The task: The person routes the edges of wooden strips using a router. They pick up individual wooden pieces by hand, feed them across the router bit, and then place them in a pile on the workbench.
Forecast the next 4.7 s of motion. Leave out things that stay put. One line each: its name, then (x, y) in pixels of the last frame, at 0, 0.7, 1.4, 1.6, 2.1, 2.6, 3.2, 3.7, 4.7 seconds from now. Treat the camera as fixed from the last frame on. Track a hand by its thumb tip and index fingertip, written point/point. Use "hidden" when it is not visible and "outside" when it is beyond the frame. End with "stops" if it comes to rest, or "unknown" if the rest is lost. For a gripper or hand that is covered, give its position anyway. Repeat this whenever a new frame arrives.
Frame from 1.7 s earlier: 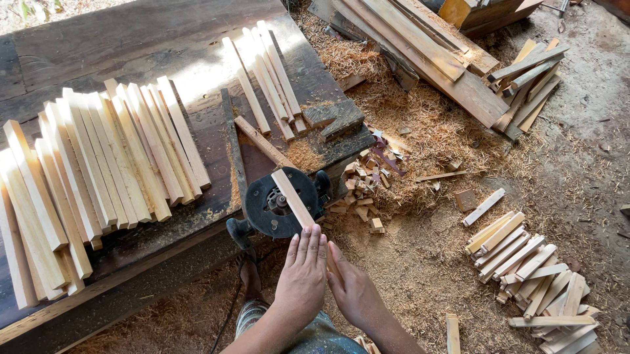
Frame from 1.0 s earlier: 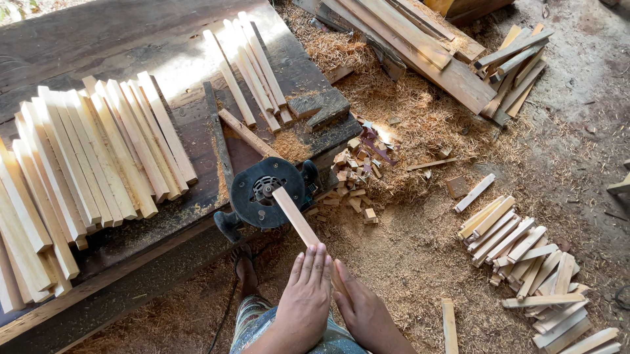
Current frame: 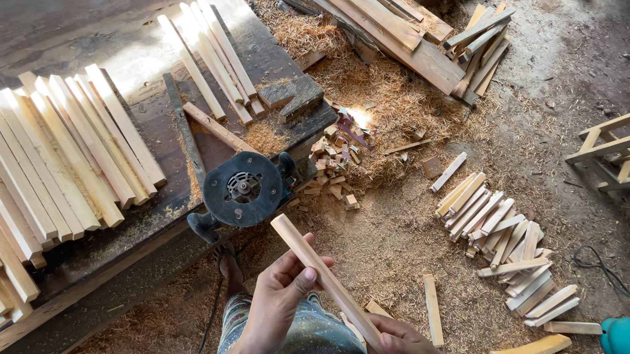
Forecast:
long pale wooden strip: (330, 283) (319, 285) (299, 286) (295, 283) (291, 278) (246, 276) (300, 278) (295, 279) (287, 275)
left hand: (314, 267)/(309, 239) (314, 275)/(306, 243) (262, 253)/(270, 245) (248, 256)/(249, 232) (245, 262)/(243, 236) (332, 318)/(337, 300) (260, 253)/(232, 234) (269, 243)/(241, 222) (263, 237)/(236, 218)
right hand: (385, 329)/(358, 319) (367, 335)/(351, 305) (369, 331)/(351, 318) (367, 326)/(352, 314) (355, 321)/(351, 304) (341, 305)/(340, 326) (357, 332)/(354, 350) (345, 335)/(347, 351) (341, 332)/(342, 350)

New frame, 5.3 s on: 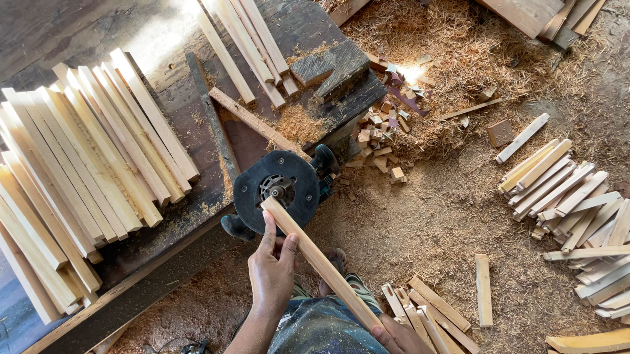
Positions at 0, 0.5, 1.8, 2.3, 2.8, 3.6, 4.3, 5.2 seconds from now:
long pale wooden strip: (323, 266) (323, 267) (327, 269) (321, 267) (315, 258) (304, 246) (289, 228) (270, 209)
left hand: (295, 237)/(266, 214) (295, 237)/(268, 214) (299, 239)/(271, 215) (294, 236)/(267, 214) (286, 230)/(259, 207) (273, 217)/(243, 193) (257, 200)/(229, 181) (234, 176)/(206, 157)
right hand: (377, 323)/(375, 334) (377, 322)/(374, 334) (382, 326)/(377, 335) (377, 323)/(377, 333) (374, 316)/(375, 330) (362, 302)/(370, 317) (348, 278)/(350, 301) (319, 255)/(327, 277)

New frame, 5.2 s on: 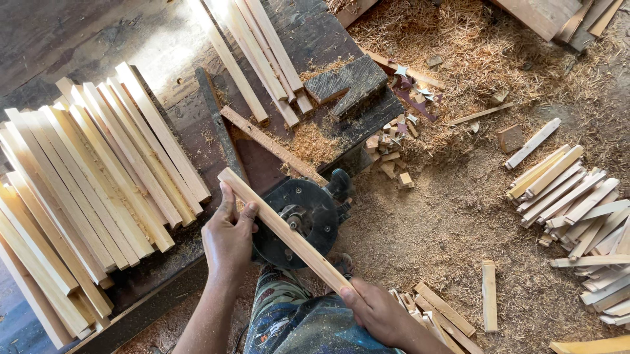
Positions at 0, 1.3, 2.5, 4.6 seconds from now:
long pale wooden strip: (293, 240) (320, 298) (332, 228) (398, 321)
left hand: (255, 208)/(223, 185) (270, 302)/(254, 264) (280, 217)/(303, 187) (387, 336)/(376, 281)
right hand: (345, 287)/(352, 307) (380, 334)/(378, 319) (376, 284)/(376, 248) outside/(429, 348)

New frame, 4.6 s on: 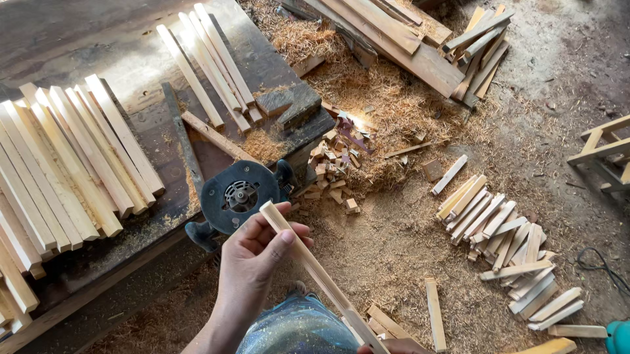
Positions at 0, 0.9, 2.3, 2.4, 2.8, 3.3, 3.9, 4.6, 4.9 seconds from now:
long pale wooden strip: (322, 280) (294, 292) (269, 273) (264, 266) (255, 241) (380, 253) (284, 282) (289, 285) (290, 283)
left hand: (292, 233)/(289, 207) (210, 244)/(215, 224) (173, 230)/(170, 230) (186, 210)/(179, 211) (192, 188)/(174, 170) (279, 285)/(267, 272) (255, 247)/(226, 230) (269, 243)/(244, 228) (270, 240)/(245, 225)
right hand: (382, 347)/(364, 338) (397, 330)/(372, 321) (369, 286)/(363, 278) (343, 304)/(340, 292) (309, 303)/(317, 289) (302, 262)/(296, 259) (339, 337)/(332, 341) (334, 350)/outside (337, 350)/outside

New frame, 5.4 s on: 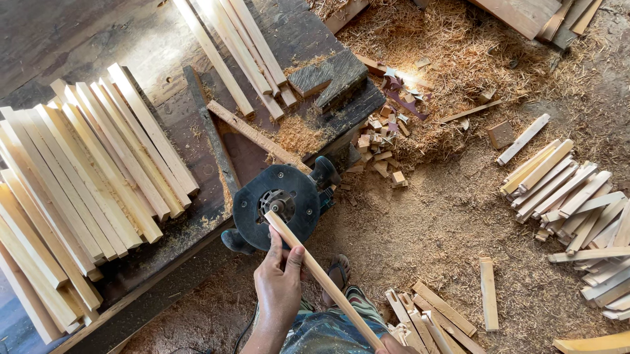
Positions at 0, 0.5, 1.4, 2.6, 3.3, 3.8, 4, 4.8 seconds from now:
long pale wooden strip: (323, 279) (315, 269) (264, 210) (240, 266) (302, 277) (327, 278) (337, 278) (332, 274)
left hand: (298, 249)/(272, 226) (286, 236)/(261, 217) (230, 176)/(211, 162) (165, 250)/(156, 224) (227, 272)/(214, 242) (292, 255)/(254, 230) (308, 256)/(277, 229) (303, 242)/(277, 221)
right hand: (370, 337)/(374, 340) (367, 332)/(371, 336) (315, 267)/(326, 285) (317, 308)/(334, 296) (372, 310)/(386, 307) (378, 327)/(380, 313) (380, 331)/(384, 324) (381, 329)/(385, 330)

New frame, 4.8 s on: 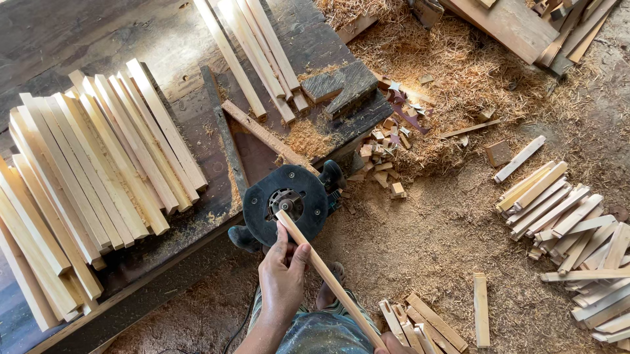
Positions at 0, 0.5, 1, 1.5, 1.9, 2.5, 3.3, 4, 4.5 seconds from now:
long pale wooden strip: (330, 279) (311, 240) (306, 161) (272, 157) (311, 193) (243, 234) (145, 333) outside outside
left hand: (306, 244)/(280, 223) (276, 209)/(262, 191) (250, 249)/(245, 227) outside outside outside outside outside outside
right hand: (374, 338)/(378, 340) (362, 294)/(365, 295) (306, 233)/(313, 238) (343, 228)/(342, 237) (373, 269)/(365, 279) (328, 294)/(330, 295) (225, 338)/(243, 337) outside outside

